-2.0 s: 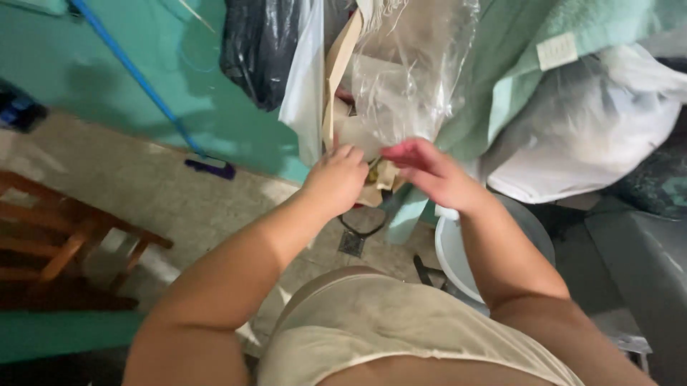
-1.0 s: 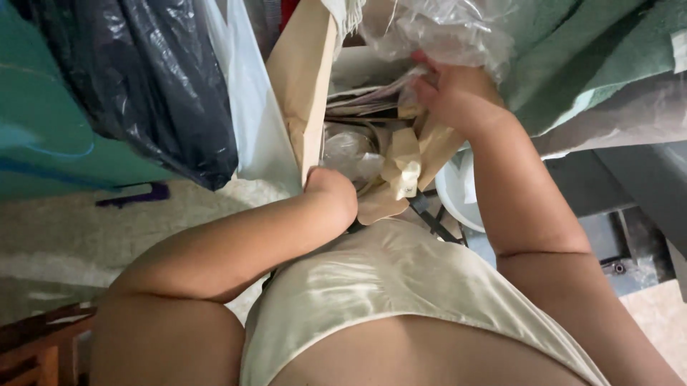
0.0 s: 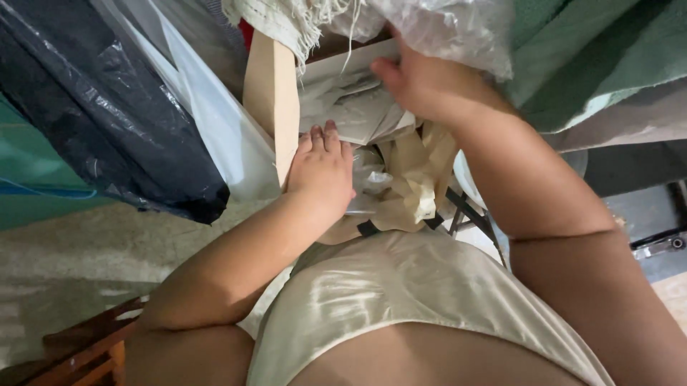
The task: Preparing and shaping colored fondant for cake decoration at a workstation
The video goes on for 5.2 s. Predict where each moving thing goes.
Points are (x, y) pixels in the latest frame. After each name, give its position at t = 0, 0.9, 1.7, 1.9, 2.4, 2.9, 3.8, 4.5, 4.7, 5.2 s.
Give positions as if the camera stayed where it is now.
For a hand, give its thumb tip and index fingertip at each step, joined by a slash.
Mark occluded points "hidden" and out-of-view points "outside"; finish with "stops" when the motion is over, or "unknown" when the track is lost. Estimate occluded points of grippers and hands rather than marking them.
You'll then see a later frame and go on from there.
tan tote bag with black handles: (349, 145) (390, 134) (462, 197) (488, 216) (476, 211) (477, 212) (526, 239) (564, 246) (529, 218) (526, 244)
translucent white plastic bag: hidden hidden hidden (480, 210) (478, 225) hidden hidden (575, 245) (618, 248) outside
pink and white fondant package: hidden hidden hidden hidden hidden hidden hidden (579, 242) (631, 249) outside
yellow fondant lump: hidden hidden hidden hidden hidden hidden hidden (566, 267) (591, 268) (634, 323)
clear packet with yellow header: hidden hidden hidden (519, 224) (495, 230) (476, 234) (511, 238) (620, 275) (561, 234) (584, 260)
stack of white cards and papers: (349, 99) (399, 116) (464, 150) (464, 150) (464, 150) (464, 150) (464, 150) (464, 150) (464, 150) hidden
left hand: (355, 194)/(342, 136) (357, 230)/(352, 165) (474, 243)/(465, 250) (502, 256)/(495, 260) (494, 261)/(480, 267) (490, 267)/(480, 272) (541, 290)/(521, 296) (567, 310)/(555, 299) (521, 269)/(511, 262) (510, 277)/(515, 264)
right hand: (379, 64)/(407, 66) (453, 107)/(469, 69) (454, 217)/(431, 219) (469, 209)/(461, 196) (467, 209)/(469, 191) (484, 241)/(461, 222) (522, 226)/(513, 229) (602, 231)/(592, 220) (677, 250)/(655, 231) outside

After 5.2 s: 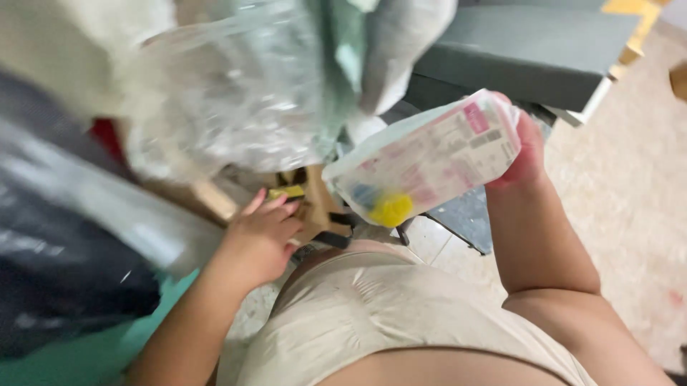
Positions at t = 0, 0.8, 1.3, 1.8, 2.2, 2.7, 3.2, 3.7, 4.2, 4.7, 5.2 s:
translucent white plastic bag: (424, 159) (439, 144) (482, 145) (638, 156) outside outside outside outside outside outside outside
pink and white fondant package: (435, 153) (451, 143) (492, 144) (654, 157) outside outside outside outside outside outside outside
yellow fondant lump: (392, 208) (413, 179) (447, 162) (608, 153) outside outside outside outside outside hidden hidden
blue fondant lump: (365, 196) (399, 160) hidden hidden hidden hidden hidden hidden hidden hidden hidden
left hand: (297, 244)/(300, 227) (404, 139)/(399, 119) (423, 141)/(427, 126) (586, 119)/(574, 134) outside/(686, 90) outside outside outside outside outside outside
right hand: (476, 119)/(473, 130) (550, 95)/(555, 74) (588, 128)/(597, 135) outside outside outside outside outside outside outside outside

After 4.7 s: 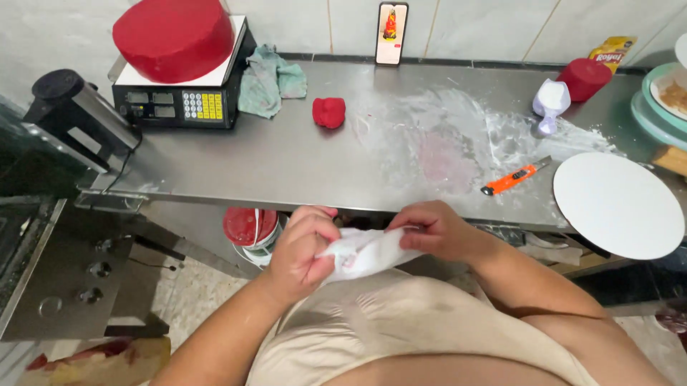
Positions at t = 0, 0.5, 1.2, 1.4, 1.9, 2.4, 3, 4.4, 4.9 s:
translucent white plastic bag: (365, 252) (322, 159) (322, 145) (323, 145) (332, 168) (282, 146) (267, 128) (264, 134) (261, 126)
pink and white fondant package: (370, 253) (321, 150) (311, 131) (314, 134) (293, 136) (362, 126) (361, 147) (338, 145) (338, 145)
yellow fondant lump: hidden hidden hidden hidden (310, 181) (268, 162) (255, 136) (266, 156) (265, 162)
blue fondant lump: hidden hidden hidden hidden hidden (347, 130) (337, 156) (328, 131) (292, 102)
left hand: (334, 258)/(324, 257) (262, 146)/(257, 144) (316, 168)/(306, 138) (314, 174)/(315, 149) (310, 185)/(317, 166) (271, 179)/(257, 138) (289, 153)/(290, 144) (271, 165)/(259, 138) (272, 168)/(256, 149)
right hand: (399, 245)/(389, 215) (346, 136)/(347, 140) (328, 151)/(344, 130) (328, 177)/(355, 144) (317, 156)/(317, 145) (402, 147)/(403, 138) (398, 164)/(393, 159) (318, 123)/(326, 114) (273, 113)/(279, 112)

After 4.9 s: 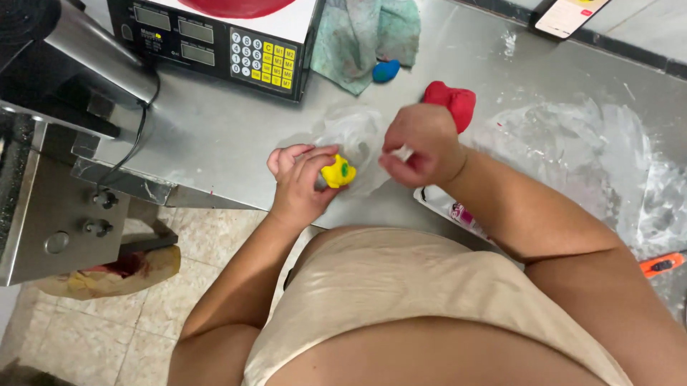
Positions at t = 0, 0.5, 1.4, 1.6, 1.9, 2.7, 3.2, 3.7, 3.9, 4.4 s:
translucent white plastic bag: (352, 139) (290, 118) (279, 138) stops
pink and white fondant package: (451, 209) (451, 209) (474, 191) (482, 198) (480, 201) (483, 204) (475, 222) (488, 208) (495, 210) (511, 228)
yellow fondant lump: (338, 172) (294, 174) (368, 169) (380, 169) stops
white fondant block: hidden hidden (454, 179) (467, 169) (471, 167) (495, 176) (499, 202) (507, 188) (512, 190) (520, 226)
left hand: (347, 184)/(334, 160) (328, 192)/(268, 162) (417, 194)/(430, 162) (466, 215)/(459, 190) (467, 204)/(457, 191) (468, 179)/(463, 178) (468, 210)/(466, 207) (472, 227)/(492, 225) (482, 231)/(482, 228) (476, 269)/(461, 248)
right hand: (381, 133)/(390, 133) (323, 195)/(320, 166) (472, 240)/(501, 180) (470, 216)/(503, 172) (501, 195)/(505, 180) (494, 204)/(500, 200) (478, 238)/(491, 233) (483, 236)/(494, 232) (476, 242)/(497, 235) (507, 270)/(520, 270)

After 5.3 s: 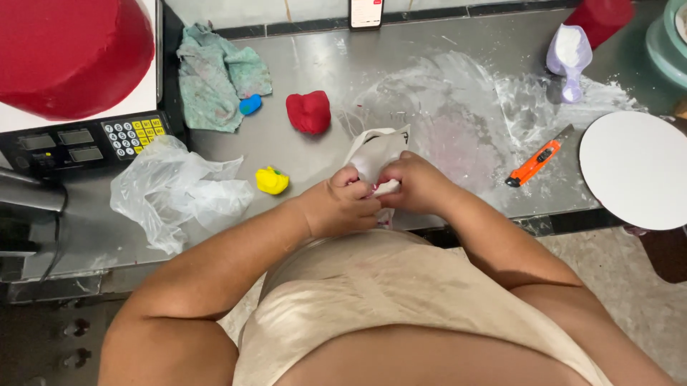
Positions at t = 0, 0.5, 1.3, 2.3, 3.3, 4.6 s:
pink and white fondant package: (378, 166) (386, 165) (380, 170) (338, 210) (286, 55) (307, 50)
white fondant block: (378, 159) (388, 162) (384, 168) (376, 175) (449, 177) (450, 175)
left hand: (376, 211)/(366, 218) (376, 210)/(368, 180) (368, 184)/(364, 178) (323, 217)/(328, 225) (243, 21)/(240, 14) (267, 78)/(270, 67)
right hand: (378, 203)/(380, 186) (368, 211)/(385, 198) (364, 208)/(378, 196) (388, 209)/(397, 189) (466, 175)/(447, 159) (449, 177)/(453, 161)

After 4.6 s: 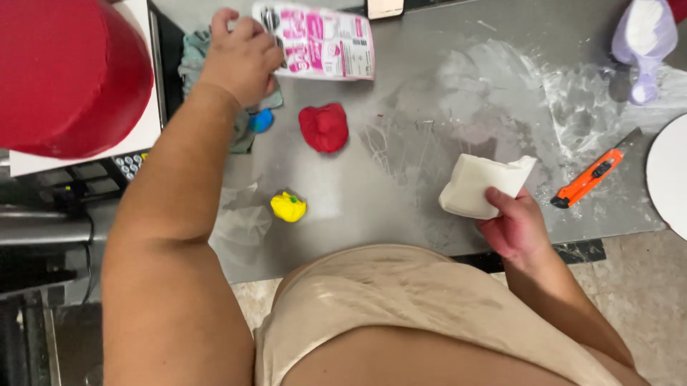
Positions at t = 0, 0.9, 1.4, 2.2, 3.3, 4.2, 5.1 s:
pink and white fondant package: (317, 43) (268, 38) stops
yellow fondant lump: (288, 206) (288, 206) (288, 206) (288, 206) (288, 206) (270, 206) hidden
white fondant block: (483, 187) (389, 202) (394, 237) (465, 174) (383, 220) (228, 219) (236, 238)
white fondant piece: hidden hidden hidden (385, 183) (374, 172) stops
left hand: (274, 75)/(276, 63) (401, 234)/(378, 192) (401, 257)/(391, 217) (403, 183)/(373, 159) (388, 227)/(364, 207) (236, 212)/(222, 218) (243, 232)/(231, 238)
right hand: (483, 189)/(488, 170) (388, 223)/(403, 192) (411, 259)/(402, 225) (459, 183)/(489, 159) (375, 228)/(383, 218) (273, 225)/(264, 199) (265, 212)/(270, 195)

